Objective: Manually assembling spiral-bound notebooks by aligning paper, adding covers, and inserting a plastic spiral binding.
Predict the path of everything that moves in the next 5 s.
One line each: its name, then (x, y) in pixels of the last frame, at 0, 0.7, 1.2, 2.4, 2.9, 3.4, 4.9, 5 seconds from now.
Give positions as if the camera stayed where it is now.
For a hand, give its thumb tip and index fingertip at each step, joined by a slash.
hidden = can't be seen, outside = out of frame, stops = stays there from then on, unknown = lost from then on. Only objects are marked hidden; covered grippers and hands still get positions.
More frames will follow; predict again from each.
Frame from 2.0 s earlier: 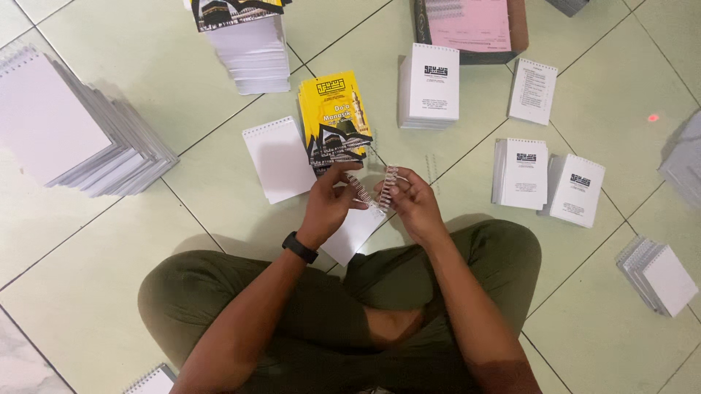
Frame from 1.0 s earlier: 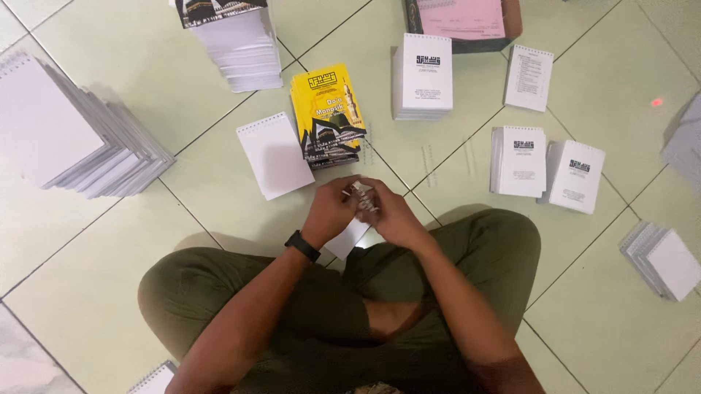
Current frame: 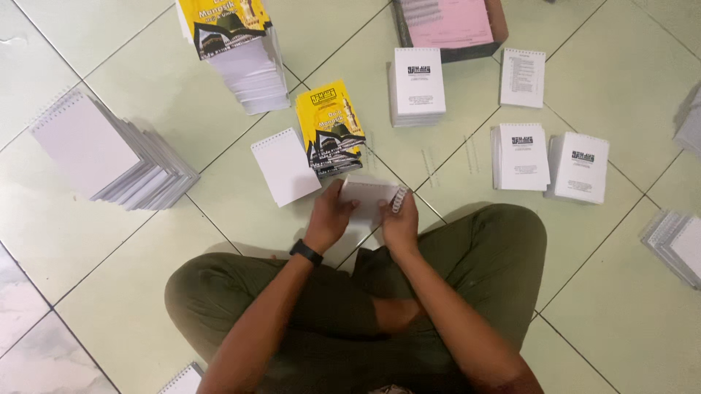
white spiral binding coil: (399, 199) (388, 193) (392, 217) (332, 262) (327, 280) (311, 288) (304, 320) (307, 320)
blank white punched page block: (369, 200) (363, 183) (320, 239) (317, 325) (304, 356) (298, 355) (271, 376) (273, 377)
left hand: (355, 197)/(349, 190) (352, 193)/(337, 169) (313, 234)/(305, 215) (317, 314)/(311, 301) (303, 345)/(307, 303) (295, 353)/(292, 326) (275, 370)/(272, 340) (275, 373)/(276, 338)
right hand: (385, 196)/(389, 194) (378, 190)/(387, 172) (379, 224)/(395, 174) (326, 273)/(324, 253) (316, 305)/(295, 269) (295, 303)/(291, 294) (285, 357)/(293, 317) (290, 346)/(302, 321)

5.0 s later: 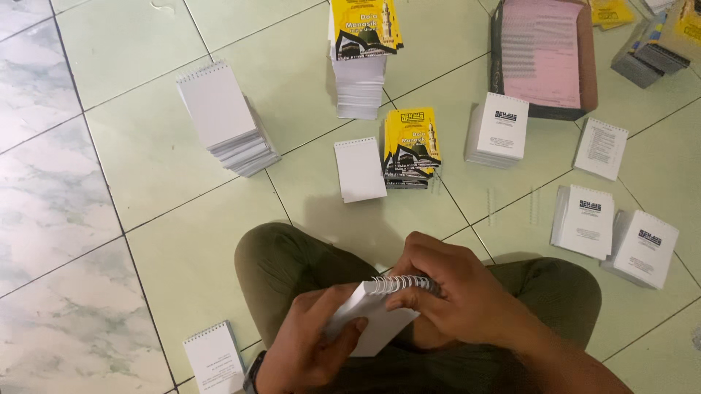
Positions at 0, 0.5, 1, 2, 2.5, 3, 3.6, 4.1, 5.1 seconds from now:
white spiral binding coil: (403, 285) (396, 275) (384, 272) (379, 285) (385, 298) (392, 299) (403, 305) (392, 315) (396, 325)
blank white punched page block: (376, 316) (372, 312) (363, 312) (359, 311) (358, 317) (368, 314) (377, 310) (375, 306) (369, 316)
left hand: (364, 321)/(371, 292) (357, 312)/(359, 289) (347, 310)/(348, 284) (344, 316)/(344, 295) (348, 324)/(354, 298) (357, 320)/(364, 297) (348, 320)/(373, 299) (351, 317)/(376, 293) (340, 341)/(351, 313)
right hand: (385, 301)/(396, 284) (391, 293)/(402, 281) (389, 293)/(400, 276) (400, 298)/(414, 284) (396, 305)/(407, 295) (396, 303)/(397, 296) (384, 324)/(393, 300) (389, 314)/(393, 314) (413, 312)/(409, 267)

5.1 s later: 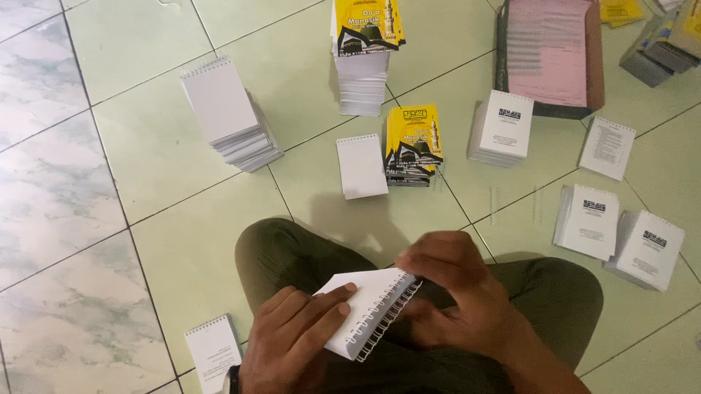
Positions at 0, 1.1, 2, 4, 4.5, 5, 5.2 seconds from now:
white spiral binding coil: (389, 318) (348, 276) (320, 255) hidden hidden hidden hidden
blank white punched page block: (361, 310) (357, 302) (348, 293) hidden hidden hidden hidden
thick stack of logo-printed pages: (650, 250) (650, 250) (650, 250) (655, 251) (657, 248) (666, 248) (661, 246)
left hand: (332, 333)/(344, 307) (329, 315)/(332, 283) (306, 296)/(304, 267) unknown
right hand: (406, 306)/(403, 262) (361, 279)/(361, 273) (345, 276)/(349, 235) (656, 262)/(670, 270) (650, 252)/(671, 263) (658, 250)/(666, 256) (650, 246)/(660, 253)

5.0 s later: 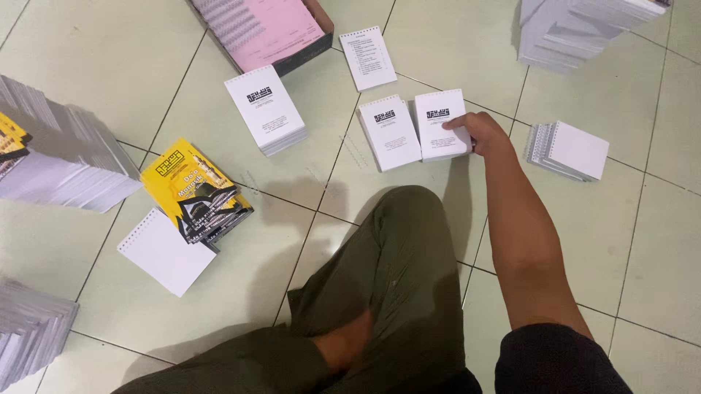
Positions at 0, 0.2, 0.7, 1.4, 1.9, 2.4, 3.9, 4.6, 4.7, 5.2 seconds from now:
thick stack of logo-printed pages: (442, 124) (440, 123) (401, 142) (248, 246) (243, 261) (254, 263) (252, 255) stops
left hand: outside/(327, 384) (369, 352)/(366, 336) (273, 304)/(222, 262) (246, 270)/(206, 250) (238, 272)/(212, 262) (263, 272)/(219, 275) (259, 278)/(247, 260) stops
right hand: (439, 129)/(451, 124) (435, 128)/(448, 123) (399, 174)/(414, 129) (267, 259)/(262, 232) (253, 274)/(256, 243) (252, 274)/(271, 248) (278, 233)/(278, 248) stops

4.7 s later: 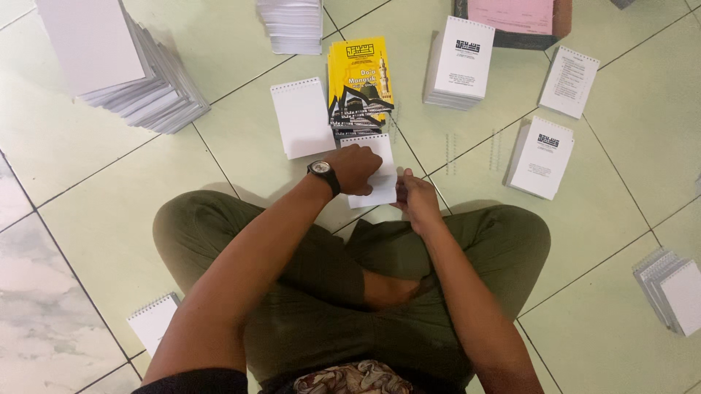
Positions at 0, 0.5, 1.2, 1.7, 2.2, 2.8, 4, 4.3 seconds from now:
thin set of logo-printed pages: hidden hidden hidden (384, 181) (411, 180) (432, 160) stops
left hand: (368, 189)/(369, 173) (369, 188)/(369, 173) (368, 186)/(371, 170) (372, 192)/(372, 176) (362, 193)/(371, 175) (367, 196)/(373, 190) (372, 193)/(372, 177) (374, 192)/(371, 177)
right hand: (407, 167)/(392, 179) (406, 168)/(392, 179) (405, 179)/(396, 180) (387, 189)/(390, 180) (428, 183)/(432, 173) (452, 179)/(458, 174) (407, 169)/(390, 184) (406, 170)/(389, 184)

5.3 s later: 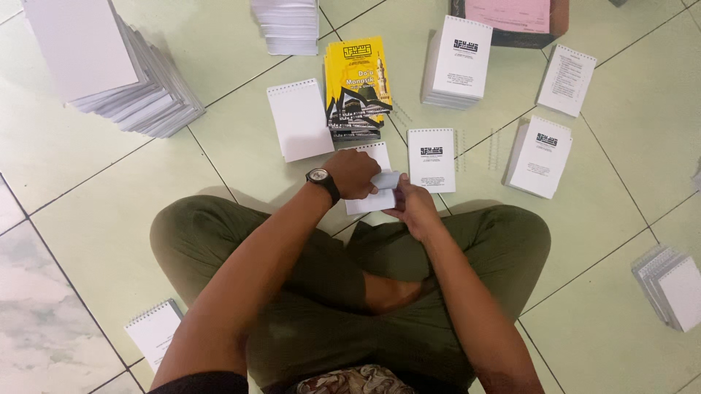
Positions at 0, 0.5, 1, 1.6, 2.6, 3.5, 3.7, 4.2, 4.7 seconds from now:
thick stack of logo-printed pages: (366, 178) (365, 178) (366, 178) (366, 179) (369, 180) (355, 188) (358, 187) (365, 183) (366, 178)
thin set of logo-printed pages: hidden hidden hidden hidden (373, 179) (433, 159) stops
left hand: (377, 189)/(371, 175) (378, 189)/(372, 174) (379, 187)/(373, 173) (380, 187)/(371, 174) (369, 199)/(381, 179) (353, 198)/(369, 183) (355, 199)/(371, 182) (369, 202)/(377, 187) (372, 185)/(372, 173)
right hand: (404, 171)/(391, 184) (403, 173)/(390, 186) (402, 174)/(390, 187) (402, 176)/(390, 187) (386, 196)/(387, 188) (457, 142)/(445, 134) (458, 144)/(448, 134) (417, 157)/(383, 173) (412, 174)/(378, 179)

